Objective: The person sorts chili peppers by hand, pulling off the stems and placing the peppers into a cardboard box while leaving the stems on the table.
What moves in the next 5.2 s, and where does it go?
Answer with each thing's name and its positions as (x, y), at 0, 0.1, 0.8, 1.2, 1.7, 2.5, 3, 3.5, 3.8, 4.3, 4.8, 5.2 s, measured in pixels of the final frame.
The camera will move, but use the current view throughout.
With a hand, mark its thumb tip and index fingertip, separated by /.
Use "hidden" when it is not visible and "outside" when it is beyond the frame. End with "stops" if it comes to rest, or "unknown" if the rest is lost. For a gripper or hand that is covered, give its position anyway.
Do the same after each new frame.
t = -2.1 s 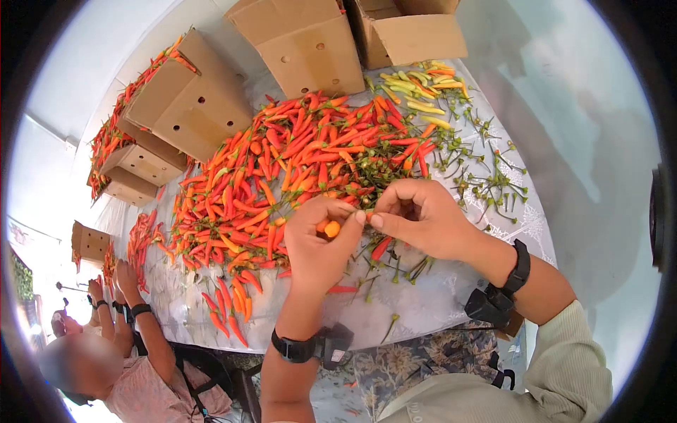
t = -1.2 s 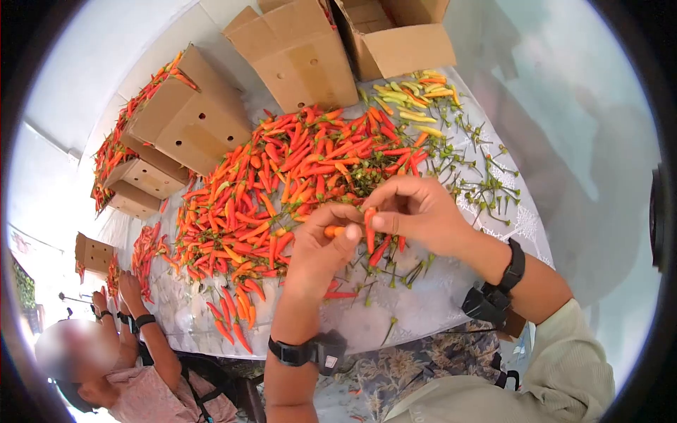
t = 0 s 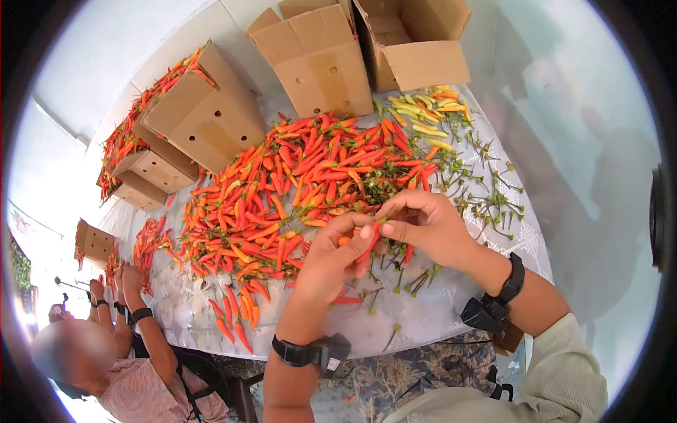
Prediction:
bunch of red and orange chilies: (347, 244) (346, 246) (356, 251) (320, 241) (324, 236) (352, 241) (351, 242) (364, 258) (369, 266) (369, 256) (354, 236) (339, 231)
pale yellow chili: hidden hidden hidden (380, 229) (372, 229) (384, 213) (386, 224) (464, 140) (472, 134) hidden hidden hidden
red-orange chili: (368, 243) (364, 253) (379, 252) (328, 228) (324, 220) (360, 236) (358, 237) (373, 256) (379, 266) (376, 254) hidden hidden
left hand: (369, 227)/(374, 225) (369, 231)/(375, 227) (373, 245)/(379, 239) (317, 215)/(327, 210) (330, 215)/(334, 215) (382, 239)/(376, 235) (380, 239)/(375, 239) (399, 267)/(389, 263) (402, 282)/(401, 269) (403, 269)/(397, 256) (371, 228)/(378, 233) (353, 219)/(361, 224)
right hand: (385, 225)/(382, 219) (384, 226)/(384, 225) (389, 225)/(388, 238) (410, 215)/(407, 211) (389, 237)/(389, 224) (386, 226)/(388, 223) (385, 237)/(394, 227) (453, 144)/(455, 135) (460, 139)/(464, 121) (417, 187)/(418, 175) (426, 198)/(420, 189) (403, 197)/(403, 190)

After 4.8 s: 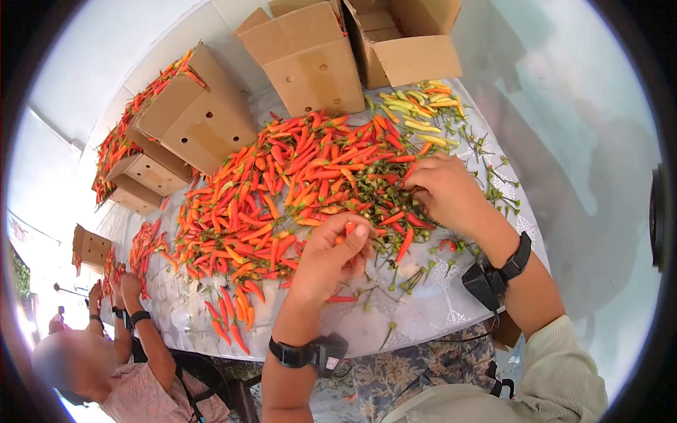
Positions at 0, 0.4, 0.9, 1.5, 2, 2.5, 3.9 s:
bunch of red and orange chilies: (346, 235) (331, 230) (348, 241) (353, 252) (317, 237) (325, 235) (349, 241)
orange chili: hidden (379, 207) (375, 249) (379, 261) (322, 233) hidden hidden
red chili: hidden hidden hidden hidden hidden (390, 203) (368, 253)
left hand: (363, 226)/(370, 230) (344, 217)/(352, 222) (383, 242)/(374, 231) (385, 262)/(376, 252) (305, 213)/(324, 212) (333, 216)/(337, 211) (367, 237)/(372, 234)
right hand: (419, 194)/(413, 185) (395, 194)/(395, 187) (380, 226)/(382, 220) (380, 232)/(383, 241) (412, 171)/(416, 158) (395, 197)/(401, 194) (385, 205)/(388, 223)

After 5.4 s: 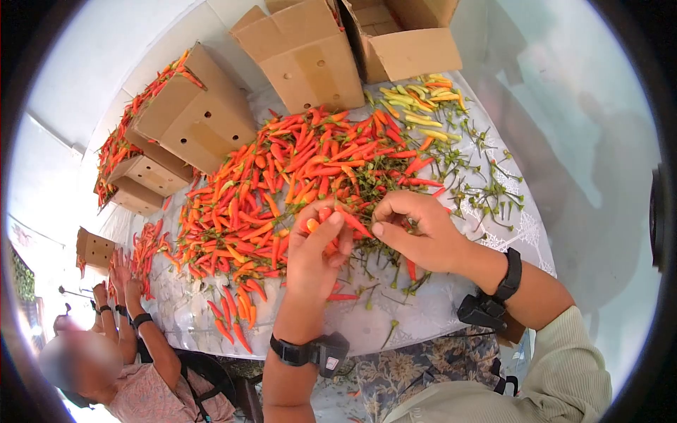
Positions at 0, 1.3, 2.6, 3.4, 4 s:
bunch of red and orange chilies: (320, 227) (322, 229) (334, 230) (357, 245) (309, 224)
red chili: (418, 166) (414, 167) (363, 234) (381, 243) hidden
left hand: (336, 218)/(339, 206) (335, 213)/(337, 210) (361, 226)/(354, 214) (385, 248)/(380, 243) (328, 216)/(328, 212)
right hand: (375, 232)/(378, 223) (413, 177)/(418, 166) (380, 205)/(378, 208) (388, 196)/(392, 220) (417, 228)/(421, 214)

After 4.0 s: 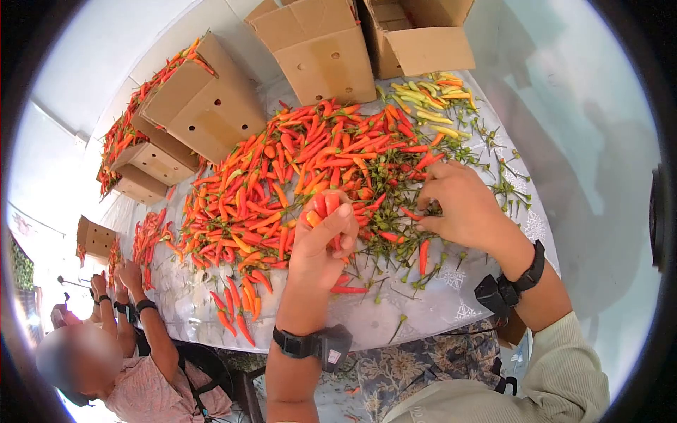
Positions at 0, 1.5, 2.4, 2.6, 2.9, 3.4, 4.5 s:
bunch of red and orange chilies: (323, 213) (354, 227) (335, 214) (350, 224) (348, 224) (351, 223) (357, 221)
curved red-orange chili: hidden hidden (371, 233) (376, 237) (382, 225) (379, 231) (382, 222)
left hand: (343, 205)/(342, 201) (380, 225)/(379, 219) (354, 203)/(353, 202) (376, 220)/(376, 217) (380, 225)/(378, 216) (384, 222)/(382, 213) (378, 222)/(380, 209)
right hand: (429, 222)/(433, 208) (409, 182)/(408, 179) (391, 238)/(388, 219) (397, 230)/(394, 213) (397, 220)/(393, 208) (401, 224)/(409, 219) (398, 218)/(407, 215)

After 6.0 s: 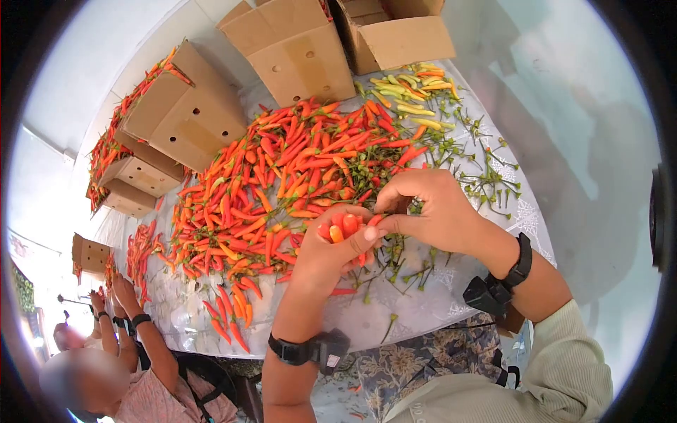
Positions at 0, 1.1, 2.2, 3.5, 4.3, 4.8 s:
bunch of red and orange chilies: (342, 228) (320, 220) (324, 223) (334, 224) (343, 232) (322, 220)
curved red-orange chili: (372, 224) (341, 212) (346, 215) hidden hidden hidden
slender red chili: hidden (423, 178) (384, 184) (382, 207) (376, 227) hidden
left hand: (372, 226)/(368, 216) (342, 218)/(343, 206) (350, 223)/(346, 206) (360, 220)/(355, 210) (374, 233)/(370, 219) (343, 214)/(342, 202)
right hand: (383, 227)/(385, 213) (457, 238)/(453, 226) (397, 183)/(400, 184) (384, 203)/(380, 194) (380, 209)/(383, 216) (429, 197)/(425, 184)

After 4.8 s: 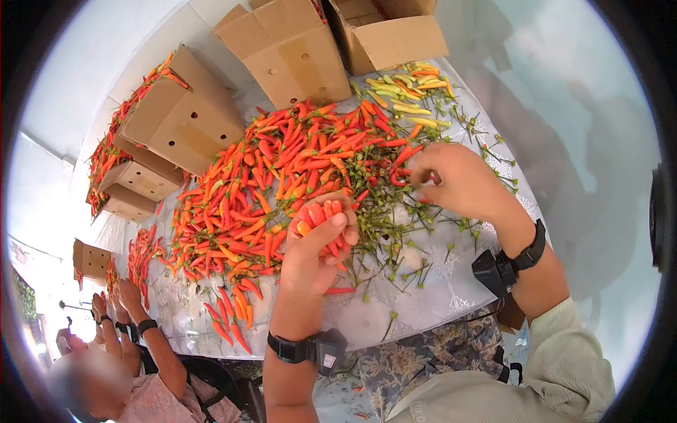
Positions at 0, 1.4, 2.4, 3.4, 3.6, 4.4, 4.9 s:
bunch of red and orange chilies: (319, 219) (338, 228) (323, 226) (335, 227) (340, 230) (316, 220) (320, 220)
red chili: (405, 155) (405, 155) (408, 158) (366, 220) (370, 226) hidden hidden
red chili: hidden hidden hidden hidden hidden (409, 157) (384, 177)
left hand: (340, 212)/(340, 201) (370, 228)/(360, 213) (351, 232)/(346, 211) (367, 226)/(363, 217) (371, 230)/(366, 217) (343, 218)/(339, 204) (347, 219)/(342, 208)
right hand: (426, 195)/(422, 182) (378, 222)/(381, 218) (420, 159)/(414, 151) (378, 215)/(382, 211) (378, 216)/(382, 213) (413, 159)/(421, 155) (393, 194)/(395, 177)

